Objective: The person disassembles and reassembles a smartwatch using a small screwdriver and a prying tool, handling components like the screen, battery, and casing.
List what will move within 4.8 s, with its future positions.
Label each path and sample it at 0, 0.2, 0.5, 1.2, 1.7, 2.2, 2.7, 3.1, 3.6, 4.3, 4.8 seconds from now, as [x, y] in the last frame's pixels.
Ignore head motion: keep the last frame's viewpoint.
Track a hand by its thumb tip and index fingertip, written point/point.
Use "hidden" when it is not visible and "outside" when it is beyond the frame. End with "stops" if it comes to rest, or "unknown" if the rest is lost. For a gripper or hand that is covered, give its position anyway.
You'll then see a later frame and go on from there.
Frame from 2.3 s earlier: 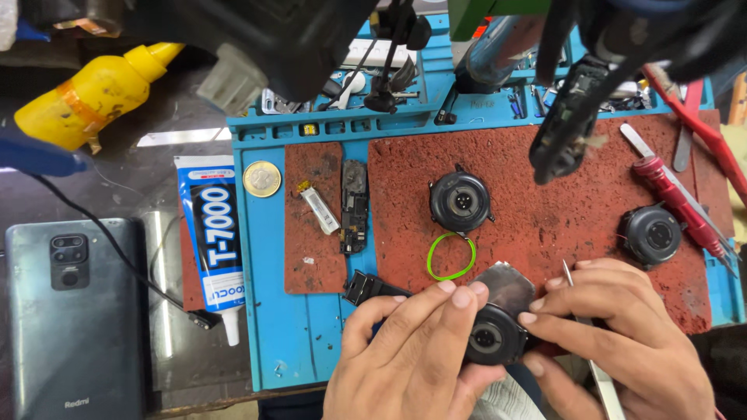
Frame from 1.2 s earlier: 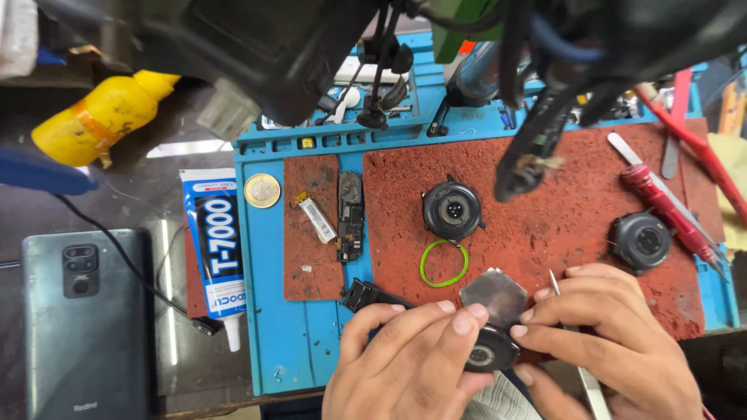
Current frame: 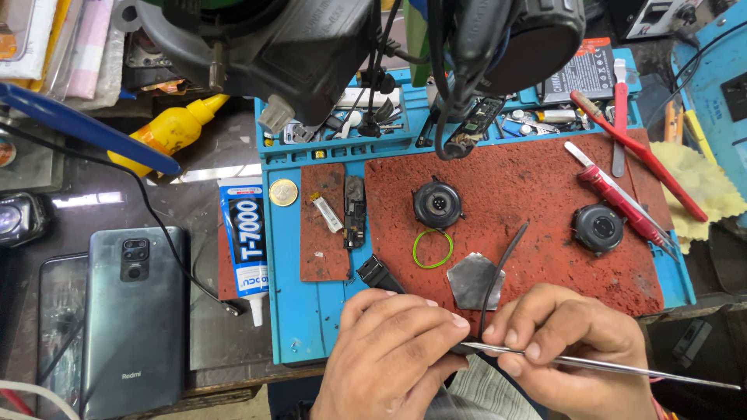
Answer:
black smartwatch with strap: [458, 344] [457, 345] [458, 348] [457, 347] [458, 350] [437, 343] outside outside outside outside outside
metal tweezers: [601, 366] [601, 368] [596, 382] [545, 402] [567, 404] [614, 378] [557, 411] outside outside outside outside
left hand: [460, 371]/[456, 327] [460, 372]/[458, 326] [463, 372]/[458, 330] [464, 369]/[458, 330] [464, 373]/[459, 335] [450, 364]/[433, 326] outside/[452, 395] outside/[450, 419] outside outside/[479, 416] outside/[474, 416]
right hand: [506, 361]/[541, 363] [503, 363]/[538, 364] [498, 367]/[536, 370] [520, 401]/[527, 392] [494, 378]/[530, 390] [571, 365]/[575, 348] outside/[522, 415] outside outside outside outside

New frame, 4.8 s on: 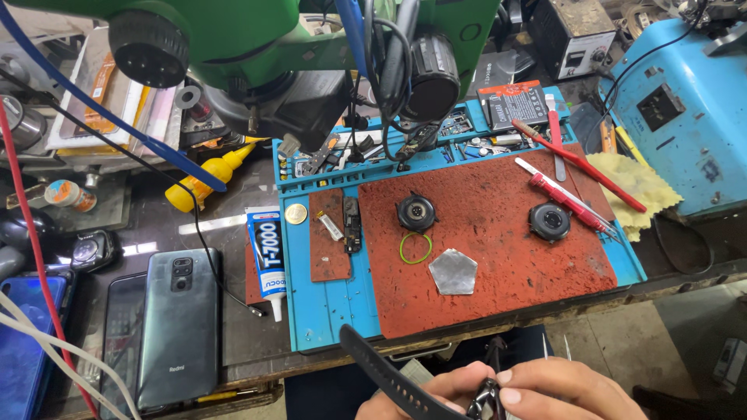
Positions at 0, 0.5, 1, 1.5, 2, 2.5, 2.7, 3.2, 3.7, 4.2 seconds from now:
black smartwatch with strap: [484, 401] [490, 400] [488, 403] [491, 406] [477, 408] [466, 399] [466, 393] [471, 391] [468, 399] [473, 401]
metal tweezers: [560, 373] [562, 369] [552, 363] [542, 387] [538, 390] [528, 405] [528, 407] [534, 409] [542, 407] [546, 405]
left hand: [438, 402]/[460, 378] [439, 394]/[469, 376] [435, 392]/[457, 379] [457, 416]/[473, 370] [466, 414]/[462, 369] [443, 407]/[445, 364] [439, 405]/[440, 361] [467, 416]/[454, 367] [455, 405]/[454, 370] [472, 408]/[468, 374]
right hand: outside/[507, 391] outside/[507, 394] outside/[501, 384] [526, 418]/[497, 368] outside/[495, 371] outside/[481, 368] [476, 415]/[480, 362] [482, 408]/[489, 361] [490, 409]/[487, 374] [492, 412]/[489, 383]

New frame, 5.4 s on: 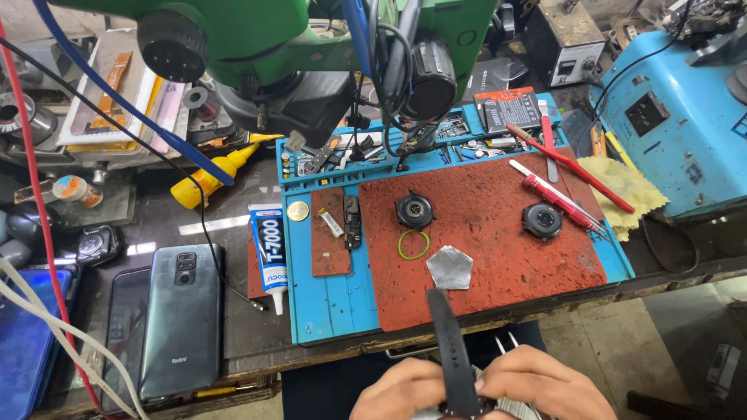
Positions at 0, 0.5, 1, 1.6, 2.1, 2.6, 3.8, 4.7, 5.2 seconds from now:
black smartwatch with strap: [466, 407] [457, 403] hidden hidden [434, 356] [442, 302] [539, 230] [597, 146] [536, 239]
metal tweezers: [522, 373] [513, 377] [506, 380] [494, 351] [655, 306] [574, 237] hidden hidden hidden
round black watch back cover: [542, 219] [542, 219] [542, 219] [542, 219] [542, 219] [532, 220] [558, 231] hidden hidden
round black watch back cover: [414, 211] [414, 211] [414, 211] [414, 211] [414, 211] [414, 211] [414, 211] [412, 211] [394, 208]
left hand: [462, 417]/[460, 385] [438, 417]/[458, 407] [422, 401]/[441, 398] [440, 394]/[450, 378] [420, 367]/[420, 354] [439, 339]/[442, 322] [407, 297]/[403, 284] [428, 229]/[398, 188] [393, 228]/[372, 179]
right hand: [494, 419]/[484, 393] [497, 407]/[464, 379] [493, 413]/[483, 390] [490, 392]/[480, 380] [597, 261]/[566, 231] [517, 239]/[536, 201] [545, 251]/[549, 212] [578, 158]/[594, 127] [559, 205]/[558, 177]

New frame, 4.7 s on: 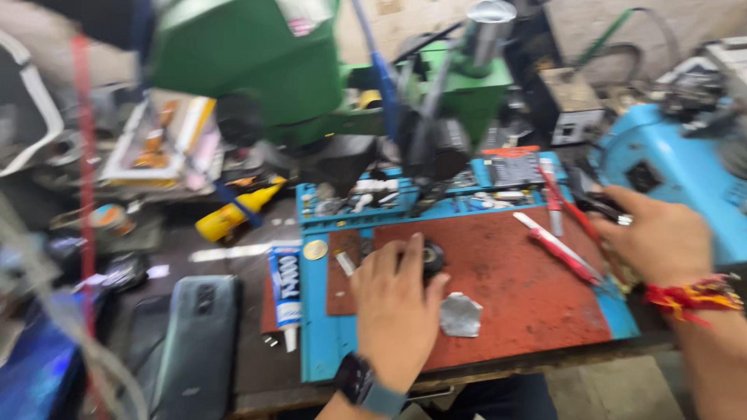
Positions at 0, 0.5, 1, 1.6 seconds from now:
black smartwatch with strap: [605, 208] [547, 294] [476, 401] [440, 404]
round black watch back cover: [428, 259] [409, 257] [432, 381] [402, 389]
left hand: [445, 280]/[418, 239] [413, 277]/[395, 230] [461, 397]/[470, 383] outside/[420, 396]
right hand: [587, 217]/[602, 190] [569, 261]/[567, 233] [530, 374]/[502, 346] [491, 396]/[462, 355]

